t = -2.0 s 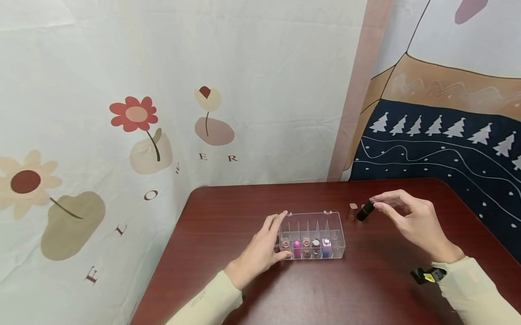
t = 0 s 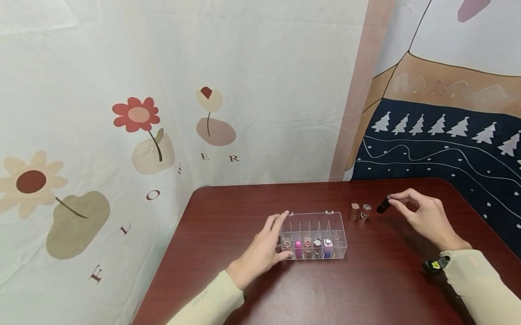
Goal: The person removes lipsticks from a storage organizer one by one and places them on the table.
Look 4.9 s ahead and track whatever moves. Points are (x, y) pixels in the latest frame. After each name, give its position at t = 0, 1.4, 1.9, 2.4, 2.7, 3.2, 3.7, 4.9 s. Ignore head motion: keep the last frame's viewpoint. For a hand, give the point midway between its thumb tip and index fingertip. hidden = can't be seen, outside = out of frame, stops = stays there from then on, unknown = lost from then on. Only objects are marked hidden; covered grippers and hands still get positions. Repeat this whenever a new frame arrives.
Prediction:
black lipstick: (384, 205) (377, 213) stops
right hand: (385, 202) (374, 209) (372, 208) (368, 210) (362, 214) (347, 221) (333, 229) (321, 242)

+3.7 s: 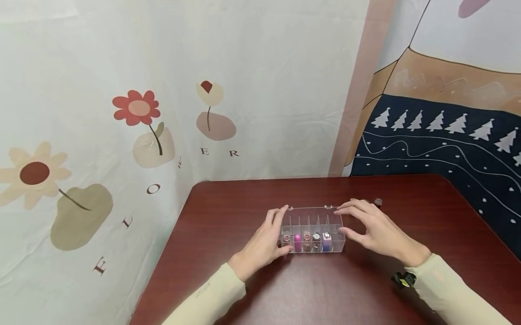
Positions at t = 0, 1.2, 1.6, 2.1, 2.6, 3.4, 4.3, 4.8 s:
pink and blue gradient lipstick: (326, 242) (326, 242) (326, 242) (326, 242) (326, 241) (326, 242) (329, 236) (333, 231)
right hand: (331, 223) (320, 236) (318, 238) (318, 239) (319, 239) (320, 239) (322, 234) (327, 229)

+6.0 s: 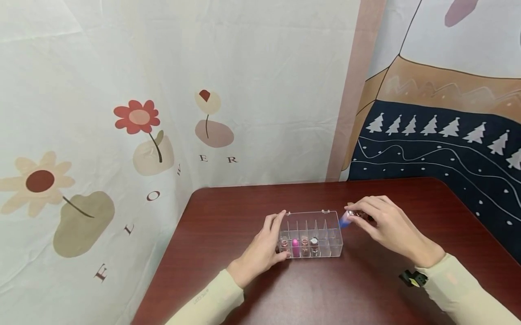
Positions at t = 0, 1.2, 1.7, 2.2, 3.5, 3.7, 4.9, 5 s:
pink and blue gradient lipstick: (346, 219) (371, 202) (380, 200) (386, 198) (384, 210) stops
right hand: (342, 218) (370, 199) (378, 197) (385, 194) (379, 203) stops

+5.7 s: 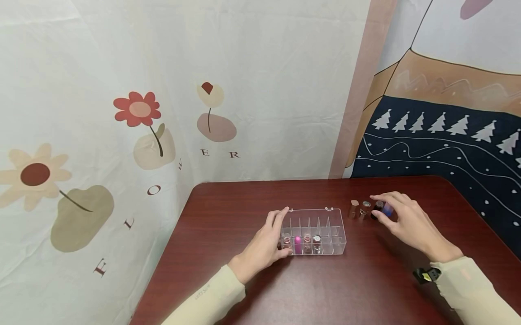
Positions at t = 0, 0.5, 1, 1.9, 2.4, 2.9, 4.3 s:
right hand: (367, 208) (351, 213) (343, 219) (324, 232) (313, 238) (310, 242) (311, 234)

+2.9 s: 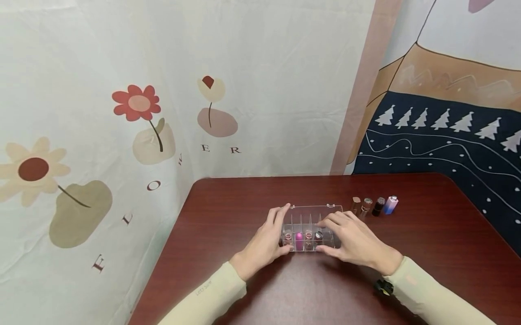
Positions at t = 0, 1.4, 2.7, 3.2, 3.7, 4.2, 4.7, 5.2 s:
dark lipstick with silver top: (319, 239) (322, 233) (334, 221) (341, 217) (345, 216) (350, 214) (355, 213) (358, 214)
right hand: (311, 239) (312, 231) (326, 214) (335, 211) (339, 210) (344, 208) (350, 207) (355, 210)

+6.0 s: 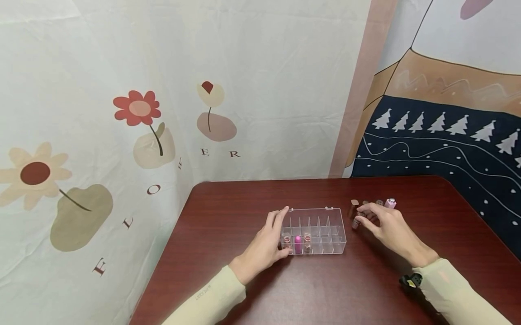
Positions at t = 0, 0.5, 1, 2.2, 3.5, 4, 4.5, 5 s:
right hand: (351, 217) (349, 218) (348, 218) (347, 217) (326, 222) (319, 228) (308, 234) (302, 238)

